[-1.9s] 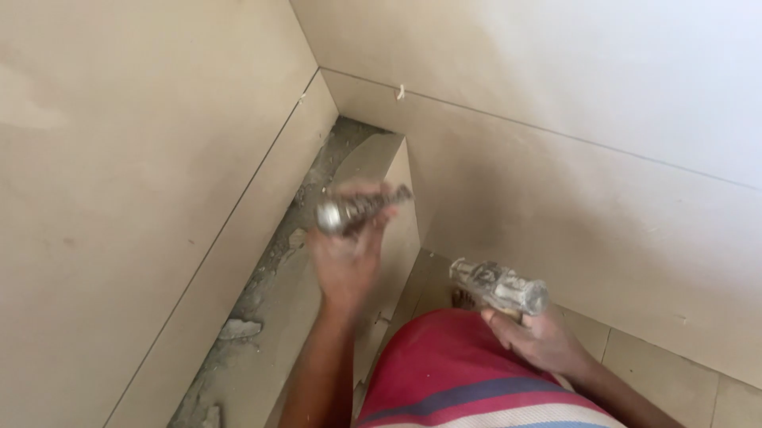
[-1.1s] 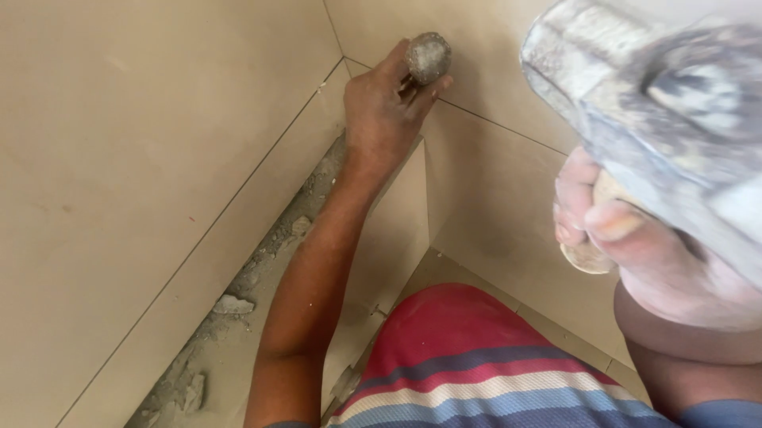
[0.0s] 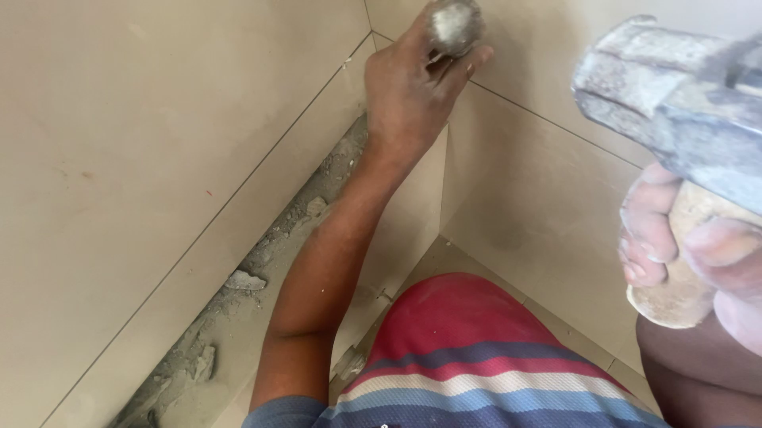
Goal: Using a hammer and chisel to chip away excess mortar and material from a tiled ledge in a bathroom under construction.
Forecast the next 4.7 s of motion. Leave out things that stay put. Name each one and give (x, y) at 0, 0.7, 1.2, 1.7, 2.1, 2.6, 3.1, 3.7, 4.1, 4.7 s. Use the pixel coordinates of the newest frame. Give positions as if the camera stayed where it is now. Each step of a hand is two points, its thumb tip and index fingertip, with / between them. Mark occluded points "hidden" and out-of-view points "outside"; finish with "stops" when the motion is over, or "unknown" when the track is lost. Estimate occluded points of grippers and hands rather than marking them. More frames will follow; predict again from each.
steel chisel: (449, 36) (441, 63) (467, 57) (406, 124) (412, 184) (476, 138) (472, 115) (472, 124) (487, 136) (410, 114)
hammer with wooden handle: (702, 160) (674, 136) (658, 135) (657, 170) (613, 273) (605, 265) (614, 251) (625, 249) (618, 242) (613, 242)
left hand: (484, 50)/(463, 12) (468, 75)/(450, 41) (477, 73)/(467, 27) (431, 112)/(427, 99) (431, 195)/(426, 199) (493, 166)/(490, 169) (491, 149)/(490, 141) (494, 144)/(486, 137) (509, 159)/(502, 164) (432, 96)/(423, 105)
right hand: (684, 242)/(657, 156) (636, 196)/(605, 145) (586, 192)/(572, 146) (638, 229)/(604, 187) (563, 281)/(566, 280) (562, 275)/(566, 284) (573, 265)/(578, 271) (583, 262)/(588, 268) (580, 260)/(579, 263) (577, 259)/(582, 267)

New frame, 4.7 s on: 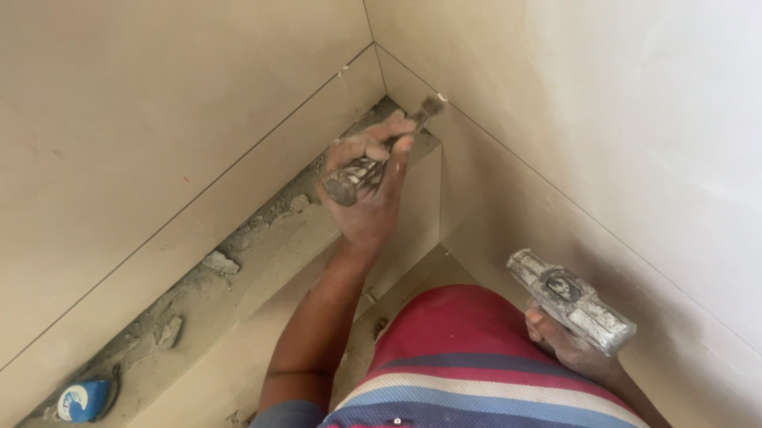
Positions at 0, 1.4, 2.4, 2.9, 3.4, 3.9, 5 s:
steel chisel: (379, 155) (383, 83) (374, 160) (250, 279) (254, 307) (269, 292) (412, 148)
hammer with wooden handle: (568, 306) (565, 289) (563, 285) (519, 287) (437, 319) (418, 344) (522, 250)
left hand: (405, 140)/(391, 149) (422, 66)/(411, 67) (410, 152)/(399, 147) (273, 272)/(252, 281) (274, 334)/(271, 323) (286, 322)/(283, 297) (427, 166)/(429, 141)
right hand: (530, 313)/(534, 322) (536, 299)/(533, 302) (534, 294)/(531, 298) (497, 312)/(495, 305) (413, 336)/(417, 337) (404, 335)/(417, 318) (481, 269)/(485, 266)

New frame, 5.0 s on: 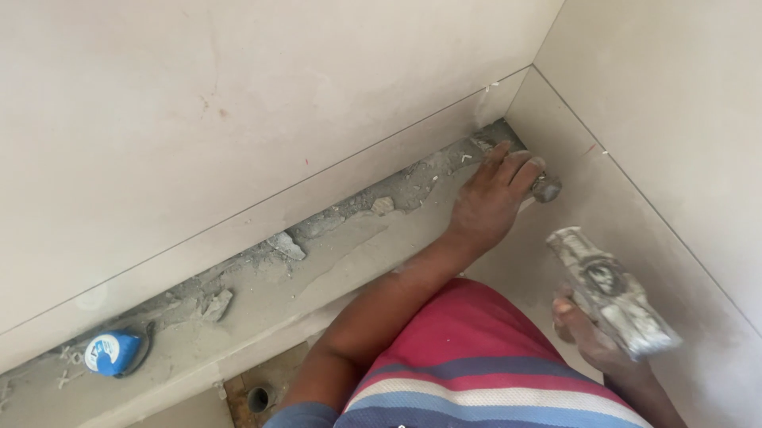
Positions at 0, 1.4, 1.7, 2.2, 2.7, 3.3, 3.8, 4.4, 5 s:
steel chisel: (514, 166) (486, 184) (482, 183) (477, 185) (468, 195) (470, 191) (462, 191) stops
hammer with wooden handle: (607, 295) (585, 291) (593, 296) (554, 276) (555, 285) (595, 342) (547, 357) (522, 334) (486, 272)
left hand: (525, 189)/(537, 164) (498, 203)/(507, 185) (493, 202)/(503, 185) (481, 204)/(497, 186) (501, 193)/(495, 173) (499, 215)/(497, 190) (488, 211)/(485, 199) (492, 213)/(491, 209) (486, 209)/(489, 207)
right hand: (556, 303)/(560, 301) (537, 294)/(549, 272) (537, 284)/(550, 268) (518, 272)/(533, 274) (516, 281)/(523, 262) (517, 284)/(524, 270) (498, 299)/(501, 294) (485, 291)/(495, 280) (471, 284)/(482, 285)

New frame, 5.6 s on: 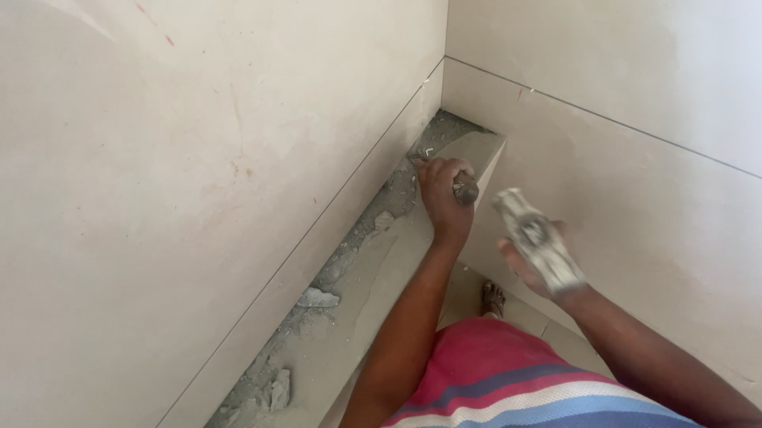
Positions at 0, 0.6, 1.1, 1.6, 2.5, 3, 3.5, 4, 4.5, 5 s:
steel chisel: (442, 175) (439, 175) (439, 173) (438, 173) (452, 172) (449, 173) (448, 170) (447, 177) (454, 167) (424, 255)
hammer with wooden handle: (538, 243) (538, 271) (503, 229) (507, 226) (554, 230) (520, 217) (525, 212) (534, 213) (552, 200) (568, 213)
left hand: (464, 179)/(467, 173) (461, 177)/(467, 169) (463, 180)/(468, 169) (463, 175)/(467, 166) (466, 179)/(465, 152) (459, 179)/(455, 155) (464, 164)/(453, 152) (458, 172)/(450, 155) (464, 175)/(458, 149) (441, 251)/(441, 237)
right hand: (502, 246)/(512, 244) (487, 245)/(495, 243) (492, 236)/(505, 243) (489, 242)/(502, 238) (532, 243)/(536, 245) (512, 232)/(512, 210) (510, 223)/(512, 208) (506, 224)/(514, 220) (520, 220)/(520, 212) (551, 225)/(564, 239)

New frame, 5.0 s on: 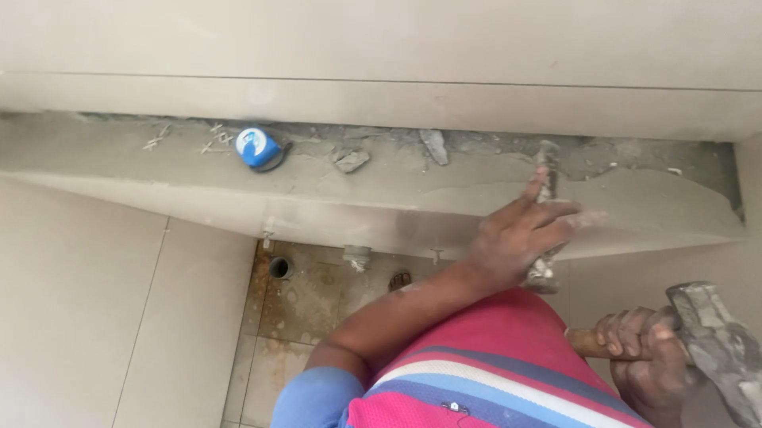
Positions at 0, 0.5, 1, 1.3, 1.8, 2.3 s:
steel chisel: (544, 218) (402, 200) (390, 184) (397, 185) (402, 187) (405, 187)
hammer with wooden handle: (691, 341) (595, 289) (542, 325) (482, 266) (499, 305) (528, 329)
left hand: (558, 232)/(580, 221) (438, 236)/(426, 179) (418, 206)/(403, 156) (420, 199)/(407, 152) (437, 213)/(414, 158) (432, 202)/(414, 158)
right hand: (660, 330)/(650, 353) (550, 304)/(555, 291) (496, 262)/(500, 243) (450, 266)/(455, 247) (460, 283)/(458, 264) (460, 272)/(468, 262)

